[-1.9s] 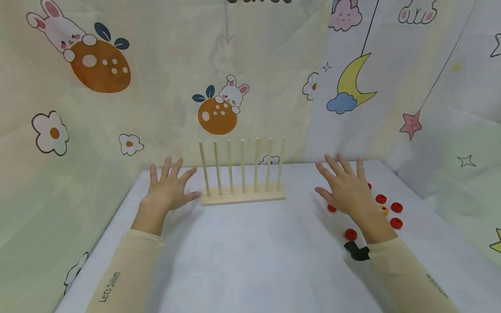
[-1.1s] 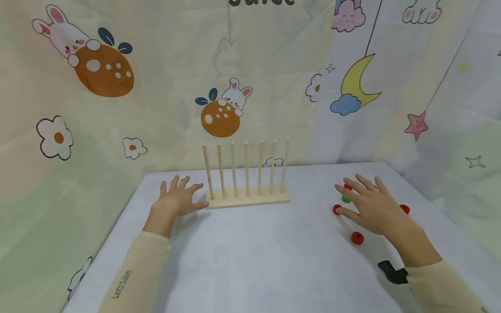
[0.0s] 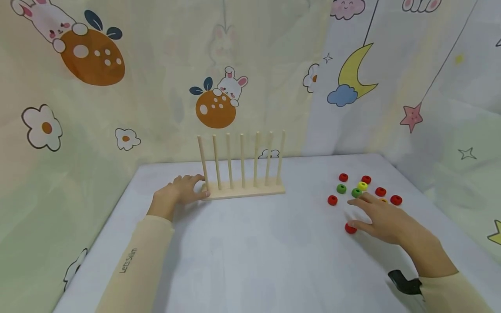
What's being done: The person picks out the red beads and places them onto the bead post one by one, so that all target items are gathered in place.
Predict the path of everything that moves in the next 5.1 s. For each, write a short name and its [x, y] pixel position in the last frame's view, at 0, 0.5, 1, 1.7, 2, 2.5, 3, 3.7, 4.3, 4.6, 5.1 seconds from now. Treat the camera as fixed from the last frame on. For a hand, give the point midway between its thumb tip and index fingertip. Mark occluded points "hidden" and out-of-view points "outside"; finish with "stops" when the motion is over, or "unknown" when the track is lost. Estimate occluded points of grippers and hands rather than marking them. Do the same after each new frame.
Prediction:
red bead: [350, 229] [350, 229] [350, 229] [349, 226] [343, 222] [320, 207] [298, 194] [282, 183] [275, 172] [267, 173] [253, 165]
right hand: [352, 218] [349, 231] [348, 234] [347, 233] [339, 230] [316, 213] [298, 199] [279, 187] [270, 175] [263, 177] [248, 170]

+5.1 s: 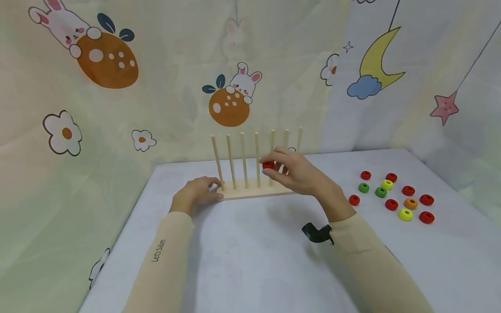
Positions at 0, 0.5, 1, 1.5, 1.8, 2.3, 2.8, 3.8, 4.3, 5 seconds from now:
red bead: [268, 165] [255, 158] [243, 153] [232, 148] [227, 143] [218, 139] [216, 134] [223, 188] stops
right hand: [264, 171] [252, 163] [242, 156] [231, 150] [225, 145] [216, 141] [213, 136] [227, 150] [249, 157] [281, 167]

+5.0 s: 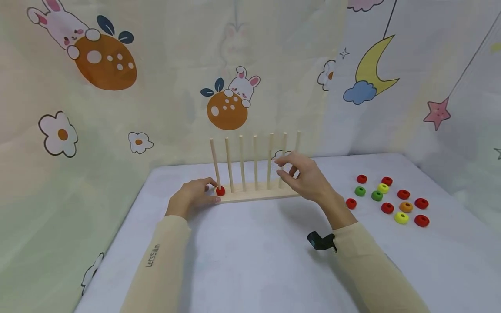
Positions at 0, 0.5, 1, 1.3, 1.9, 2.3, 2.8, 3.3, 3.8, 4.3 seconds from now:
right hand: [279, 170] [298, 174] [314, 175] [320, 178] [338, 185] [344, 190] [346, 197] [349, 202] [350, 206] [348, 209]

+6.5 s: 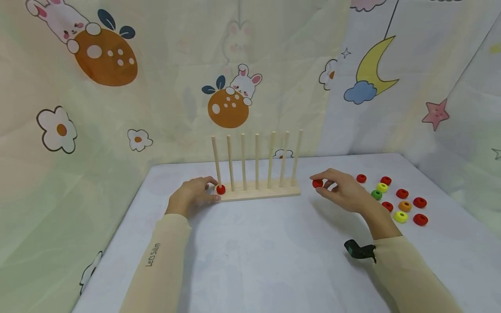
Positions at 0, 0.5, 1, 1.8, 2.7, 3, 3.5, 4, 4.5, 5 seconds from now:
red bead: [318, 183] [303, 180] [289, 174] [273, 164] [250, 158] [246, 156] [238, 154] [225, 148] [217, 143] [215, 135]
right hand: [317, 186] [302, 183] [289, 177] [273, 168] [251, 162] [246, 160] [239, 156] [226, 150] [217, 144] [214, 136]

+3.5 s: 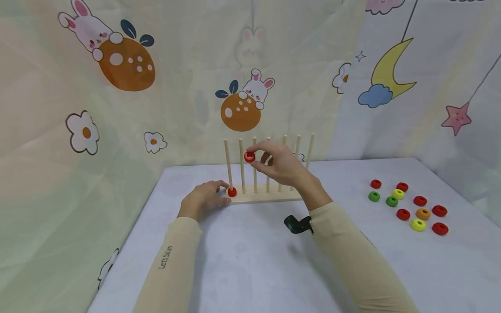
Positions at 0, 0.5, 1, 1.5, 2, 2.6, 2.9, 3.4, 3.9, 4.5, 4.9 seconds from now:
red bead: [250, 156] [237, 150] [229, 146] [228, 138] [226, 147] [231, 188] stops
right hand: [250, 159] [238, 153] [229, 147] [227, 139] [227, 140] [236, 155] [248, 165] [271, 171] [292, 177] [315, 179] [332, 182]

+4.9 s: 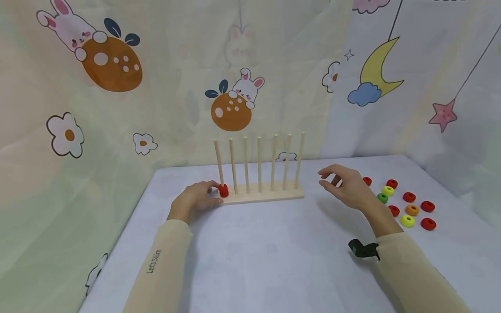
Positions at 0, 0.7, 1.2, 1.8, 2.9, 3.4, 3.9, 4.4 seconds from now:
red bead: [394, 210] [394, 210] [394, 210] [394, 210] [389, 208] [384, 195] [378, 193] [362, 185]
right hand: [323, 181] [351, 185] [368, 189] [387, 200] [393, 211] [383, 195] [378, 195] [362, 190]

